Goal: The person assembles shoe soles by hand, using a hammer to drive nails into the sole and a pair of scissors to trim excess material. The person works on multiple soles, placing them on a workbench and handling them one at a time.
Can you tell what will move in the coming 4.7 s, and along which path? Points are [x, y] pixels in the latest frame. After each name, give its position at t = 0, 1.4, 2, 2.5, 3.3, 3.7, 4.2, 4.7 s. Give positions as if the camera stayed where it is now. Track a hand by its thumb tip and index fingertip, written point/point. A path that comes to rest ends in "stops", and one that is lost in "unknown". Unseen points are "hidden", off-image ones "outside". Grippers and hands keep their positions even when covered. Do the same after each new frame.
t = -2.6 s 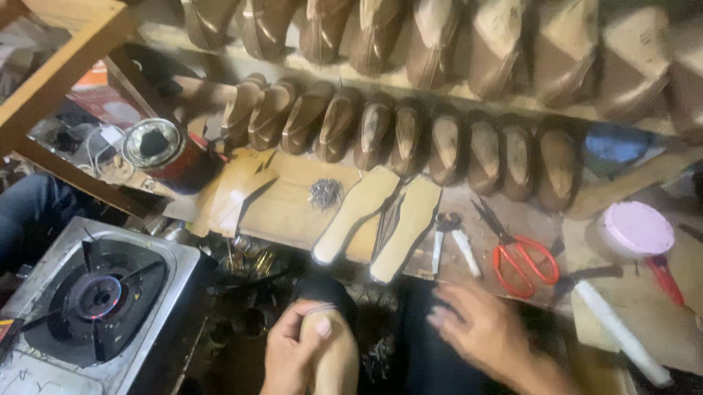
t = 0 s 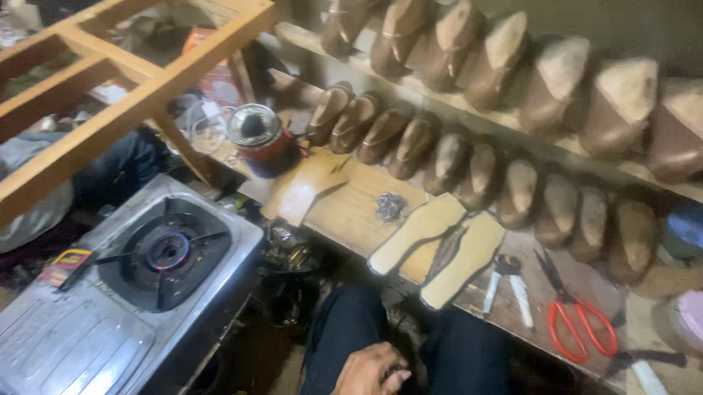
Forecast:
wooden shoe last marked RDK: hidden [397, 383] [427, 385] [404, 363] [415, 357] [414, 355] [411, 363] [394, 366]
tan insole with black edge: [416, 233] [424, 238] [541, 239] [435, 353] [417, 348] [417, 347] [414, 356] [396, 382]
left hand: [404, 375]/[401, 363] [378, 362]/[381, 318] outside/[419, 368] [385, 374]/[399, 339] [361, 362]/[357, 313] [363, 363]/[358, 310] [367, 342]/[366, 328] [332, 369]/[335, 347]
right hand: outside [369, 266]/[387, 255] [583, 270]/[594, 259] [428, 371]/[425, 350] [389, 359]/[382, 343] [387, 358]/[380, 341] [392, 374]/[391, 359] outside/[473, 374]

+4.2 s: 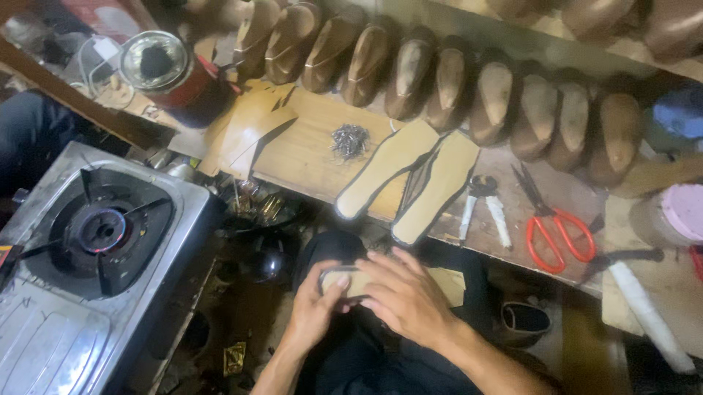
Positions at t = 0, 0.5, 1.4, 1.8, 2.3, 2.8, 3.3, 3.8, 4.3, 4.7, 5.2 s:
wooden shoe last marked RDK: [390, 292] [373, 297] [385, 293] [392, 294] [395, 294] [401, 293] [401, 291] [401, 287] stops
tan insole with black edge: [392, 285] [376, 312] [387, 293] [395, 289] [399, 289] [402, 283] stops
hammer with white-wrapped handle: [641, 305] [641, 305] [641, 305] [641, 305] [641, 305] [641, 305] [641, 305] [641, 305] [647, 298] [591, 283] [370, 304]
left hand: [345, 279]/[343, 266] [312, 311]/[312, 289] [340, 285]/[338, 271] [347, 279]/[344, 269] [352, 278]/[349, 268] [350, 274]/[350, 261] [348, 278]/[348, 266] [350, 274]/[350, 260] [352, 269]/[348, 255] [351, 267]/[345, 253] [346, 272]/[346, 254]
right hand: [371, 307]/[367, 293] [448, 324]/[452, 291] [434, 245]/[436, 227] [365, 139]/[363, 133] [361, 127]/[366, 126] [338, 272]/[339, 268] [333, 278]/[337, 272] [338, 280]/[335, 267] [618, 281]/[641, 273] [578, 290]/[604, 268] [370, 317]/[366, 294]

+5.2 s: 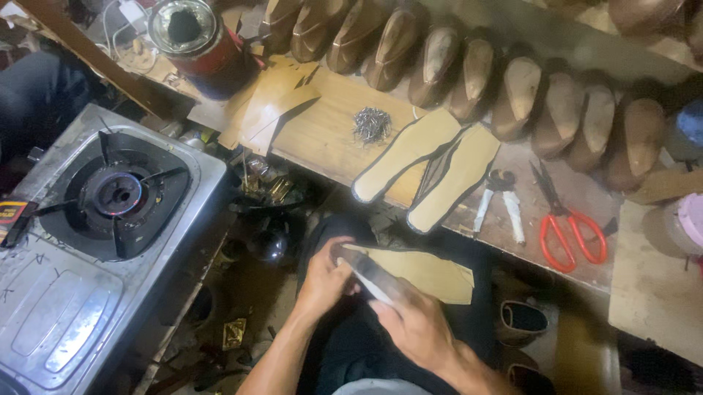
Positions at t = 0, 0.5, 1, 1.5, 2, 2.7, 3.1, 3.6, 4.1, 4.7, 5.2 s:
wooden shoe last marked RDK: [404, 279] [404, 280] [400, 282] [411, 287] [415, 317] [408, 326] [399, 316] [424, 319] [424, 319] [420, 320] [414, 320]
tan insole with black edge: [408, 273] [409, 275] [405, 277] [411, 292] [418, 327] [407, 332] [401, 319] [426, 319] [426, 319] [422, 321] [416, 319]
hammer with white-wrapped handle: [384, 292] [382, 288] [413, 303] [466, 388] [477, 378] stops
small metal nail: hidden hidden hidden hidden hidden hidden hidden hidden [396, 105] [435, 247] [442, 291]
left hand: [355, 260]/[355, 242] [356, 261]/[356, 245] [358, 260]/[354, 245] [353, 282]/[352, 267] [369, 342]/[372, 310] [411, 320]/[417, 298] [407, 288]/[407, 274] [448, 290]/[442, 279] [449, 288]/[441, 276] [443, 290]/[438, 266] [436, 299]/[441, 275]
right hand: [379, 306]/[378, 282] [380, 304]/[380, 277] [409, 325]/[416, 292] outside/[480, 360] [437, 328]/[438, 305] [419, 328]/[421, 310] [432, 251]/[434, 233] [393, 124]/[394, 117] [396, 104]/[396, 105] [447, 237]/[440, 238] [447, 295]/[442, 292]

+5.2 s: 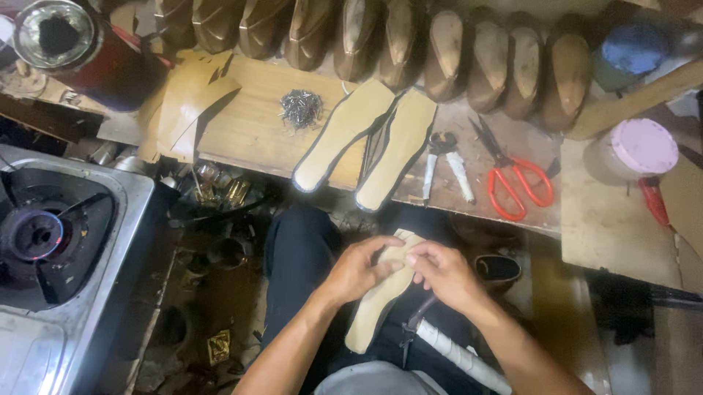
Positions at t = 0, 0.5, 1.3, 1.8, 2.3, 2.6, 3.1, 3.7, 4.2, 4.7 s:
wooden shoe last marked RDK: [381, 292] [383, 291] [381, 289] [382, 287] [380, 286] [389, 277] [329, 304] [321, 303] [323, 309] [325, 324]
tan insole with black edge: [382, 291] [384, 290] [382, 287] [383, 285] [381, 285] [392, 273] [325, 241] [309, 243] [299, 235] [304, 255]
hammer with white-wrapped handle: [453, 350] [453, 350] [438, 303] [440, 297] [478, 293] [605, 249] [645, 252] stops
red-handled scissors: [507, 169] [507, 169] [507, 169] [507, 169] [507, 169] [507, 169] [507, 169] [514, 187] [389, 311] [383, 316]
small metal nail: [408, 258] [399, 260] [391, 257] hidden hidden hidden hidden hidden hidden hidden
left hand: [398, 267]/[400, 242] [393, 265]/[399, 262] [393, 260]/[394, 256] [398, 267]/[389, 241] [398, 273]/[387, 240] [411, 293]/[393, 240] [328, 276]/[333, 259] [306, 269]/[313, 251] [282, 261]/[302, 242] [284, 281]/[305, 258]
right hand: [412, 261]/[407, 259] [409, 266]/[412, 260] [428, 311]/[434, 291] [434, 302]/[439, 292] [475, 296]/[483, 276] [593, 262]/[612, 235] [543, 225]/[552, 206] [510, 207]/[509, 191] [381, 335]/[396, 321] [383, 335]/[385, 314]

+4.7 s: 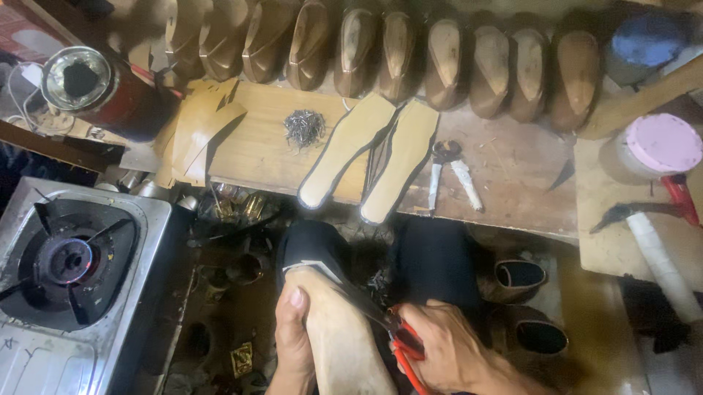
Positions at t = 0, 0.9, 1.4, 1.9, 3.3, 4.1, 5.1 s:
wooden shoe last marked RDK: [338, 335] [345, 348] [355, 344] [396, 336] [245, 327] [256, 325] [323, 329]
tan insole with black edge: [315, 267] [325, 284] [332, 279] [392, 269] [263, 286] [274, 287] [310, 262]
red-handled scissors: [393, 327] [398, 333] [403, 320] [415, 273] [416, 338] [412, 334] [415, 321]
left hand: [296, 293]/[317, 270] [309, 312]/[327, 288] [329, 306]/[348, 288] [370, 289]/[394, 260] [333, 352]/[334, 320] [342, 360]/[343, 330] [302, 278]/[312, 265]
right hand: [397, 345]/[399, 324] [396, 354]/[406, 337] [404, 335]/[416, 326] [398, 297]/[407, 276] [416, 356]/[436, 347] [407, 347]/[432, 341] [406, 341]/[415, 331]

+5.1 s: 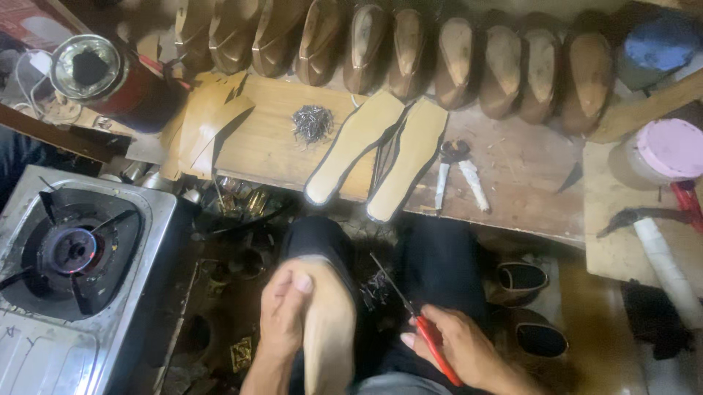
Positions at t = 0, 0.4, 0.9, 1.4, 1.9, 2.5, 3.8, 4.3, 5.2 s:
wooden shoe last marked RDK: [326, 327] [340, 355] [344, 366] [341, 363] [338, 334] [336, 243] hidden hidden hidden
tan insole with black edge: [314, 259] [354, 301] [370, 323] [370, 320] [356, 286] hidden hidden hidden hidden
red-handled scissors: [417, 321] [407, 330] [432, 341] [437, 330] [529, 179] [535, 184] stops
left hand: [306, 275]/[316, 262] [348, 320]/[358, 305] [362, 345]/[370, 329] [359, 340]/[370, 324] [339, 305]/[345, 279] [266, 208]/[257, 177] [339, 256]/[342, 239] [340, 255]/[343, 233] [408, 300]/[374, 226]
right hand: [408, 341]/[417, 331] [410, 351]/[412, 323] [440, 352]/[440, 337] [441, 344]/[442, 323] [521, 194]/[543, 186] [400, 296]/[397, 260] unknown

